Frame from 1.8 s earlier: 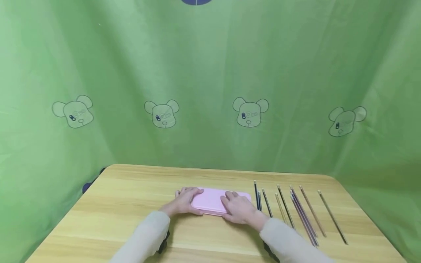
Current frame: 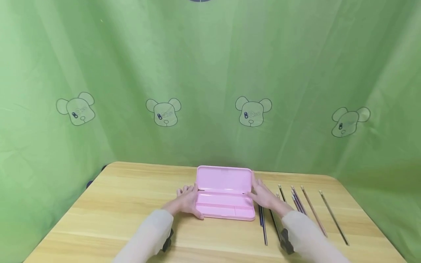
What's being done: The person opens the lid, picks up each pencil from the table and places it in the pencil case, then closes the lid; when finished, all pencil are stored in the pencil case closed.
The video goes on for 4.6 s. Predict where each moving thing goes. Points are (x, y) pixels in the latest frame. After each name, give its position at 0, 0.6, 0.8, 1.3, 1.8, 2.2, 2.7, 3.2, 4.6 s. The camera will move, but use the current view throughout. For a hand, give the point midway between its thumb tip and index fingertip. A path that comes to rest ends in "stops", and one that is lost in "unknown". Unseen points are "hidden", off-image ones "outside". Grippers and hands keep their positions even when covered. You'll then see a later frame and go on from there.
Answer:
dark pencil: (334, 218) (334, 218) (334, 218) (334, 218) (334, 218) (334, 218) (334, 218) (334, 218) (258, 191)
right hand: (259, 181) (257, 198) (257, 197) (260, 196) (289, 193) (317, 195) (340, 204) (341, 212) (276, 196)

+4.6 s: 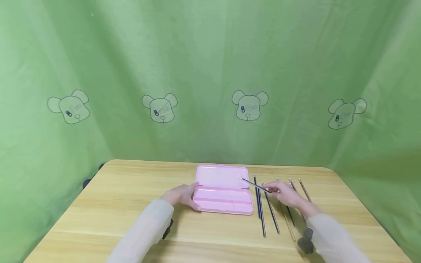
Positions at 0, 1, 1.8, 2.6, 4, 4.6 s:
dark pencil: (256, 185) (222, 196) hidden hidden hidden hidden
right hand: (274, 189) (239, 195) (237, 197) (255, 186) (318, 201) (318, 203)

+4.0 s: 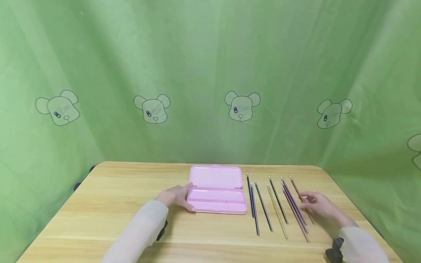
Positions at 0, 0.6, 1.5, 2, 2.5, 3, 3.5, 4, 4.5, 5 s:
red pencil: (303, 201) (302, 200) (287, 186) (259, 187) (236, 189) (216, 192) (216, 196) stops
right hand: (308, 199) (309, 200) (302, 195) (279, 191) (255, 191) (237, 192) (233, 194) (231, 195) (235, 191) (244, 190)

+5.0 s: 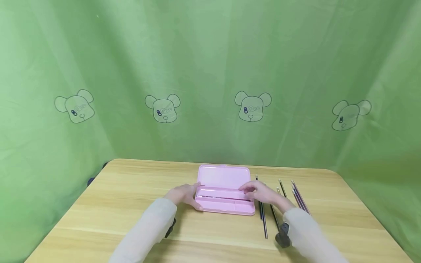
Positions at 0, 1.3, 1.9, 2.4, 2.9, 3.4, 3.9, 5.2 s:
red pencil: (304, 202) (304, 202) (305, 205) (303, 200) (302, 197) (281, 189) (258, 189) (221, 191)
right hand: (252, 192) (305, 199) (316, 202) (316, 204) (317, 203) (301, 197) (280, 195) (239, 192)

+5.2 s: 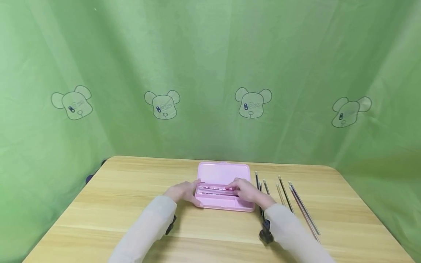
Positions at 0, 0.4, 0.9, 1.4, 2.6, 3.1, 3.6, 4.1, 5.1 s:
dark blue pencil: (305, 208) (305, 208) (305, 208) (305, 208) (305, 208) (305, 208) (305, 208) (307, 207) (296, 189)
right hand: (240, 189) (239, 190) (239, 192) (240, 190) (277, 186) (298, 192) (310, 200) (314, 203) (312, 197)

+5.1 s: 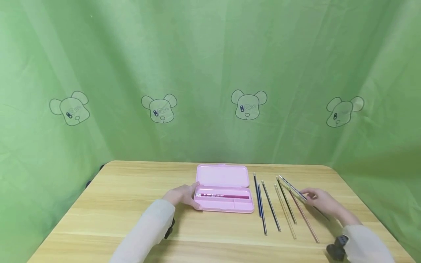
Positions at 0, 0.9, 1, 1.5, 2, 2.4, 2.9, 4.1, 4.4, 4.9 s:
dark blue pencil: (294, 189) (260, 185) (256, 185) (236, 187) (220, 189) (219, 191) (219, 191) (222, 193) stops
right hand: (310, 196) (278, 189) (274, 189) (254, 188) (238, 189) (234, 191) (234, 191) (240, 186) (245, 186) (263, 187)

